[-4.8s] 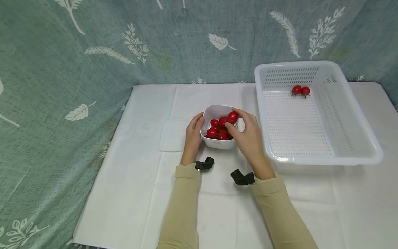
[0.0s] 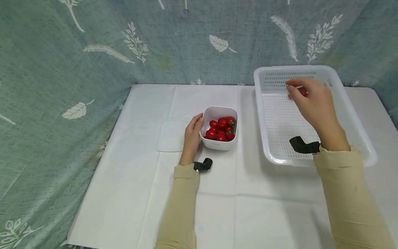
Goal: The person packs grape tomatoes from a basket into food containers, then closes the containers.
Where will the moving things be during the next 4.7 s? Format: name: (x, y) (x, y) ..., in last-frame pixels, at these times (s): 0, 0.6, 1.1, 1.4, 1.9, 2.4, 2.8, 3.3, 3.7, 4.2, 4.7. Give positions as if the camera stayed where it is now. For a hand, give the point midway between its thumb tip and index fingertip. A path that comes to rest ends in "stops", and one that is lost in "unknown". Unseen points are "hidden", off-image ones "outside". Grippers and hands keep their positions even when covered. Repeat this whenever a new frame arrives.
red grape tomato: (303, 91) (303, 91) (303, 91) (301, 95) (302, 99) (304, 102) (302, 100) (301, 95) (296, 95) (294, 97) (289, 98)
right hand: (280, 85) (290, 89) (294, 96) (290, 99) (291, 102) (292, 105) (289, 104) (284, 97) (283, 97) (280, 99) (276, 96)

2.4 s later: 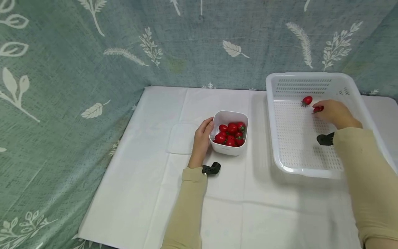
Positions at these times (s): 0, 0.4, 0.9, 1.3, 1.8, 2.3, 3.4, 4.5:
red grape tomato: (318, 109) (317, 108) (316, 103) (310, 103) (309, 105) (304, 105) (264, 115) (239, 123)
right hand: (305, 112) (302, 111) (297, 103) (296, 104) (293, 106) (289, 103) (252, 113) (228, 121)

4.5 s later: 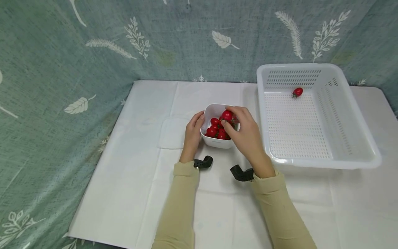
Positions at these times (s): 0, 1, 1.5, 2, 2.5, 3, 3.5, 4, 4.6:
red grape tomato: (228, 116) (222, 121) (221, 124) (220, 125) stops
right hand: (218, 115) (211, 120) (211, 122) (211, 121) (221, 117) (236, 111) (264, 103) (279, 100) (277, 99)

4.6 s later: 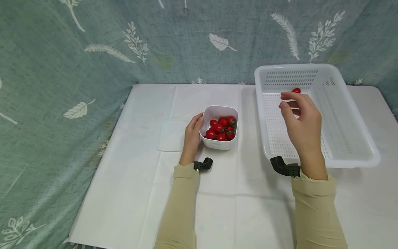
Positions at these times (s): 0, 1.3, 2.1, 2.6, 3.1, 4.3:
red grape tomato: (297, 91) (297, 91) (297, 91) (297, 91) (293, 94) (289, 101)
right hand: (275, 98) (278, 96) (284, 94) (289, 97) (285, 97) (278, 107)

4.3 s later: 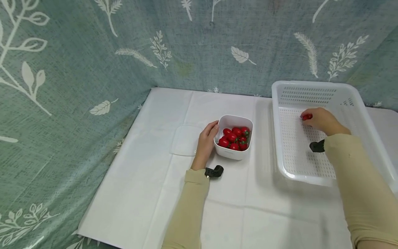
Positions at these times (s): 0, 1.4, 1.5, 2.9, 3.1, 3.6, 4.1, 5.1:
red grape tomato: (307, 116) (309, 114) (309, 113) (290, 118) (285, 117) (266, 119) (250, 125) (233, 130)
right hand: (294, 121) (293, 116) (293, 115) (276, 117) (273, 116) (257, 118) (241, 123) (223, 130)

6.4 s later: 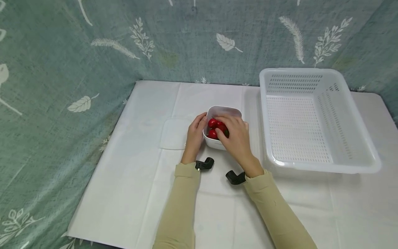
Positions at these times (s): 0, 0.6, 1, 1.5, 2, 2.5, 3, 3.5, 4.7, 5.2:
translucent square container lid: (175, 134) (175, 134) (175, 134) (175, 134) (176, 134) (175, 133) (173, 129) (186, 122) (207, 112) (207, 112)
left hand: (200, 115) (192, 112) (175, 111) (159, 117) (154, 121) (150, 124) (149, 119) (163, 111) (181, 110) (182, 110)
right hand: (209, 123) (207, 125) (192, 134) (182, 144) (182, 142) (181, 142) (179, 140) (195, 125) (219, 117) (221, 116)

